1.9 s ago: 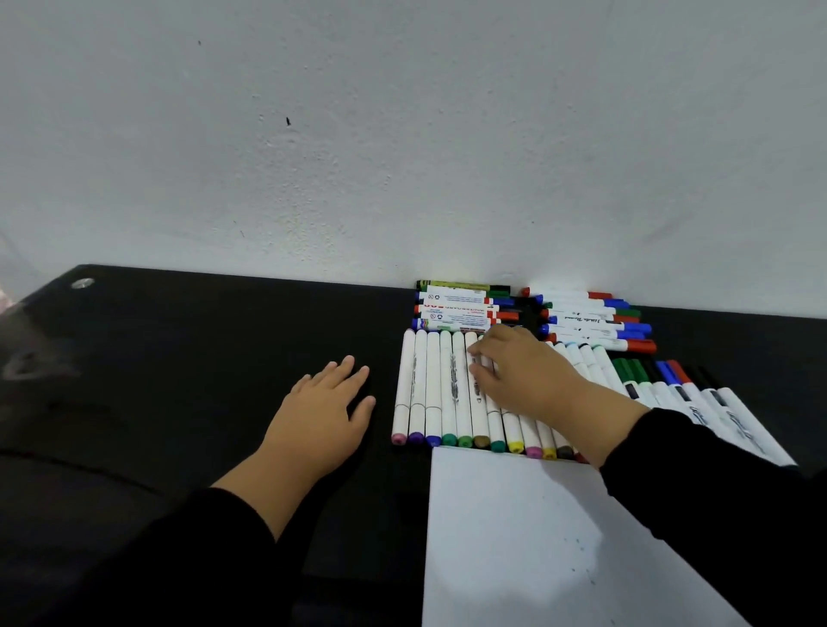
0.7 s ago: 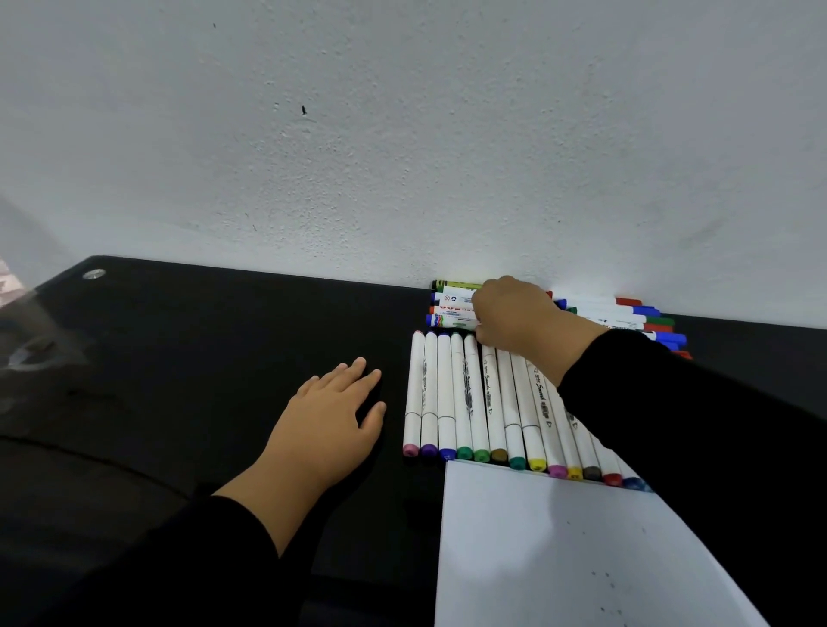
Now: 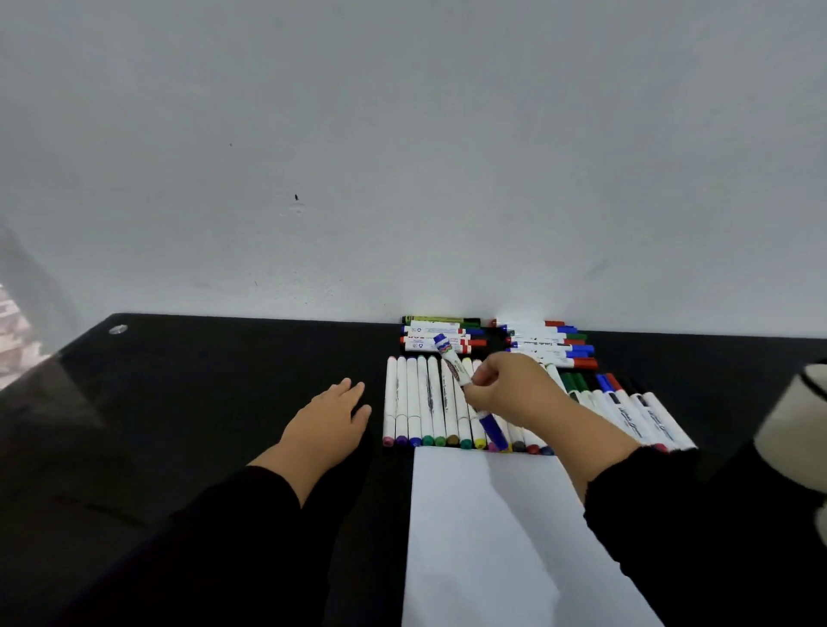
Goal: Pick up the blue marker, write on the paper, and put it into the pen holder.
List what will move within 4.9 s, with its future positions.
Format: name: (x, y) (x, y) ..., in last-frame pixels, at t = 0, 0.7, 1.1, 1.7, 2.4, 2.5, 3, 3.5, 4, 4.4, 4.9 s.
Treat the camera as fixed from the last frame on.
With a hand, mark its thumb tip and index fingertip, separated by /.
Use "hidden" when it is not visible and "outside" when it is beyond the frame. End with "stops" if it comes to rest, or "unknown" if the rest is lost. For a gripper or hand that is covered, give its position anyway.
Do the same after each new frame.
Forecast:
blue marker with colorful label: (469, 390) (528, 494) (554, 492) (573, 484) (487, 441) (482, 441) (469, 441) (475, 442) (480, 443) (484, 441) (488, 439)
left hand: (369, 404)/(363, 376) (492, 542)/(484, 519) (514, 534)/(495, 509) (461, 517)/(445, 484) (404, 452)/(390, 424) (406, 452)/(393, 425) (402, 454)/(389, 429) (405, 452)/(394, 428) (401, 456)/(392, 433) (392, 455)/(388, 428) (397, 462)/(394, 429)
right hand: (466, 387)/(474, 395) (503, 457)/(489, 489) (513, 463)/(521, 498) (530, 441)/(532, 475) (458, 427)/(474, 445) (452, 427)/(470, 446) (436, 426)/(456, 446) (449, 431)/(468, 448) (456, 432)/(473, 448) (461, 433)/(478, 448) (464, 435)/(484, 448)

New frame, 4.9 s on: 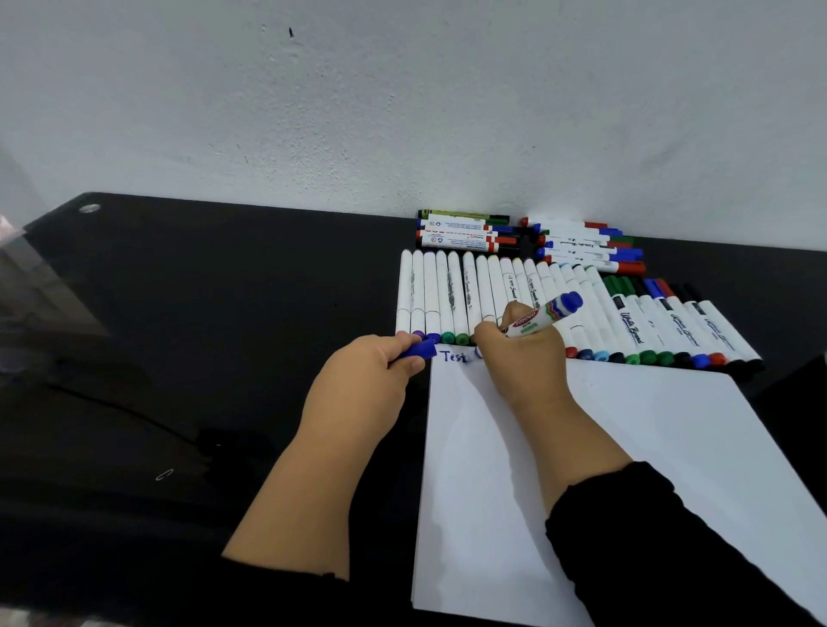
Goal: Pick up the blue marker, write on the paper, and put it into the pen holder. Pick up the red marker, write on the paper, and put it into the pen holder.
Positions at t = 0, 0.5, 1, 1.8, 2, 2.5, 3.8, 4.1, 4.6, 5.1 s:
blue marker with colorful label: (527, 324) (533, 324) (537, 296) (577, 309) (580, 304) (783, 296) outside outside outside outside
left hand: (413, 352)/(409, 319) (438, 351)/(443, 324) (472, 330)/(464, 310) (498, 325)/(495, 306) (516, 328)/(506, 308) (740, 265)/(715, 250) (721, 367)/(691, 312) (721, 367)/(688, 311) (700, 345)/(663, 294) (625, 343)/(575, 307)
right hand: (491, 327)/(517, 339) (484, 311)/(516, 329) (501, 277)/(513, 302) (538, 295)/(554, 313) (593, 280)/(589, 300) (729, 353)/(742, 306) outside outside outside (687, 248)/(703, 258)

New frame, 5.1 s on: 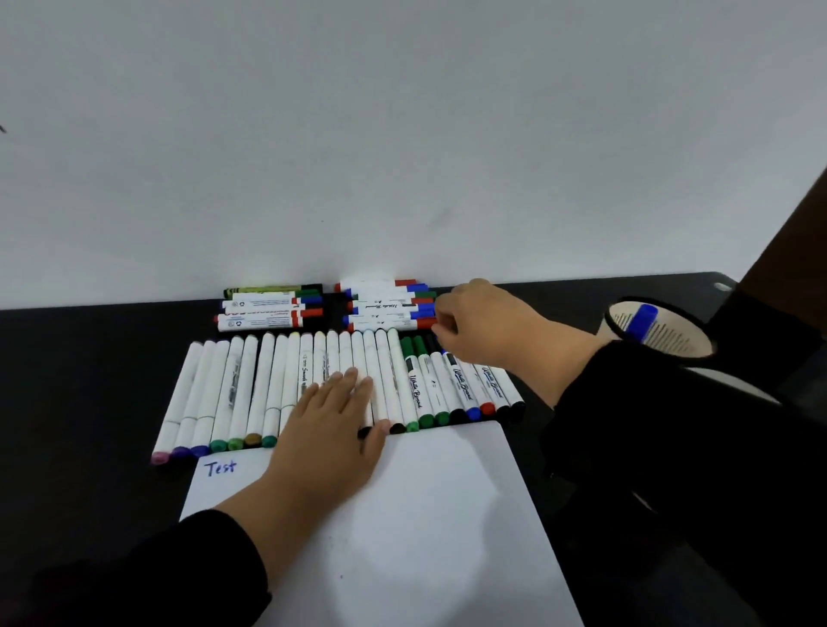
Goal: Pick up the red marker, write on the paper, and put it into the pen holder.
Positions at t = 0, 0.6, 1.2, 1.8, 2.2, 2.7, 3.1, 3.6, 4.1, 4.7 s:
red marker with white barrel: (392, 324) (387, 326) (396, 312) (348, 389) (323, 488) (300, 483) (279, 487) (257, 497) (279, 474) (291, 435)
left hand: (386, 420)/(364, 379) (378, 423)/(360, 397) (382, 419)/(368, 353) (344, 477)/(342, 450) (258, 564)/(258, 501) (249, 552)/(248, 505) (218, 563)/(235, 562) (192, 577)/(210, 580) (159, 614)/outside (122, 518)/(120, 473)
right hand: (434, 316)/(449, 323) (391, 316)/(398, 311) (410, 317)/(414, 304) (344, 420)/(336, 427) (277, 463)/(282, 506) (273, 468)/(269, 506) (249, 484)/(244, 517) (228, 491)/(217, 525) (252, 471)/(237, 505) (225, 440)/(249, 454)

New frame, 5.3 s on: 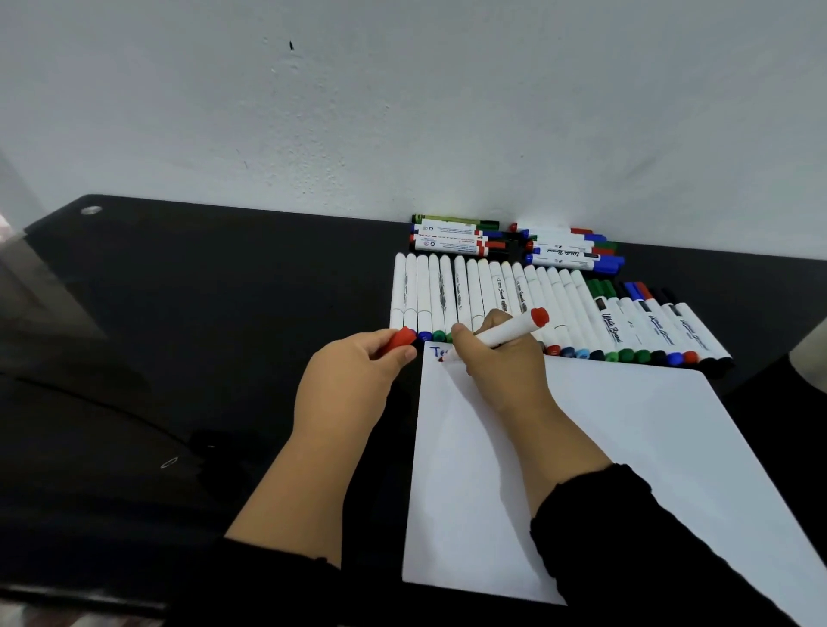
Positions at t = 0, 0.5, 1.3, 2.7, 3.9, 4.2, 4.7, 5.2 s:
red marker with white barrel: (496, 335) (493, 338) (498, 339) (579, 320) (579, 372) (580, 370) (602, 352) outside
left hand: (407, 339)/(390, 317) (414, 337)/(397, 315) (415, 344)/(395, 320) (470, 366)/(457, 336) (520, 385)/(510, 360) (518, 382)/(520, 369) (561, 364)/(546, 329) (765, 293)/(735, 261)
right hand: (459, 325)/(481, 346) (461, 326)/(483, 348) (468, 334)/(490, 350) (514, 301)/(558, 332) (560, 357)/(574, 359) (558, 347)/(568, 361) (609, 359)/(595, 315) outside

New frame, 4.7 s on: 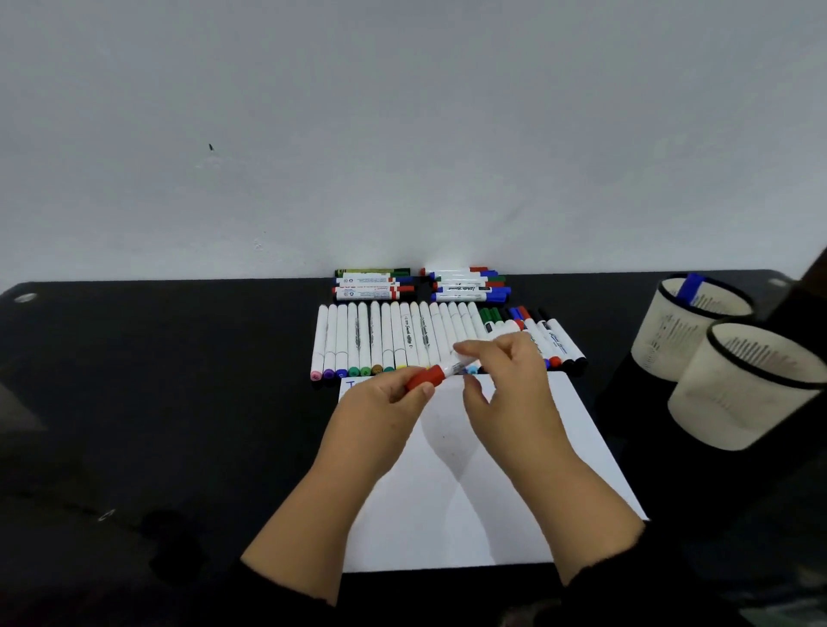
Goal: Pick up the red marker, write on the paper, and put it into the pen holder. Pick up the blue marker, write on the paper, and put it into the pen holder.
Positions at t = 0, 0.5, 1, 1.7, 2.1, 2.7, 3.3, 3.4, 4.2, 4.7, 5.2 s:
red marker with white barrel: (459, 363) (642, 306) (727, 288) (690, 285) (689, 285) (682, 287) (677, 286) stops
left hand: (428, 376)/(421, 352) (561, 306)/(550, 285) (545, 358)/(521, 325) (542, 357)/(522, 324) (540, 356)/(520, 326) (539, 356)/(520, 325) (525, 349)/(501, 319) (505, 344)/(482, 317) (455, 341)/(437, 311) (452, 341)/(437, 308) (463, 337)/(442, 303)
right hand: (467, 368)/(452, 336) (634, 305)/(631, 281) (721, 289)/(709, 277) (680, 276)/(689, 292) (675, 276)/(691, 286) (684, 277)/(684, 286) (640, 257)/(646, 268) (605, 262)/(611, 270) (487, 288)/(476, 282) (485, 288)/(479, 280) (489, 303)/(489, 302)

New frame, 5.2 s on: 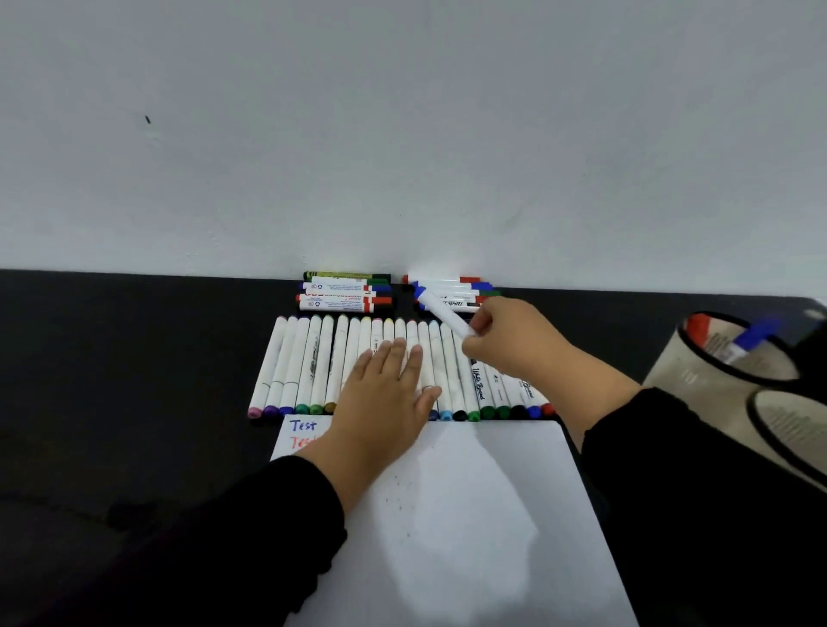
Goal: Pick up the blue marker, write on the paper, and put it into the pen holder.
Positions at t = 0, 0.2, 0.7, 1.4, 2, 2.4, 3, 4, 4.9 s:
blue whiteboard marker with black lettering: (456, 324) (448, 365) (377, 439) (349, 441) (354, 443) (357, 440) (392, 433) (329, 430) (324, 436)
left hand: (432, 377)/(413, 330) (414, 375)/(397, 368) (346, 498)/(357, 466) (325, 495)/(329, 470) (325, 490)/(328, 499) (321, 483)/(326, 467) (290, 501)/(295, 471) (228, 444)/(230, 420) (239, 445)/(238, 420)
right hand: (467, 337)/(469, 333) (446, 371)/(450, 372) (373, 454)/(368, 462) (339, 431)/(339, 458) (335, 420)/(336, 448) (344, 425)/(339, 452) (382, 417)/(378, 443) (308, 417)/(318, 441) (297, 418)/(312, 444)

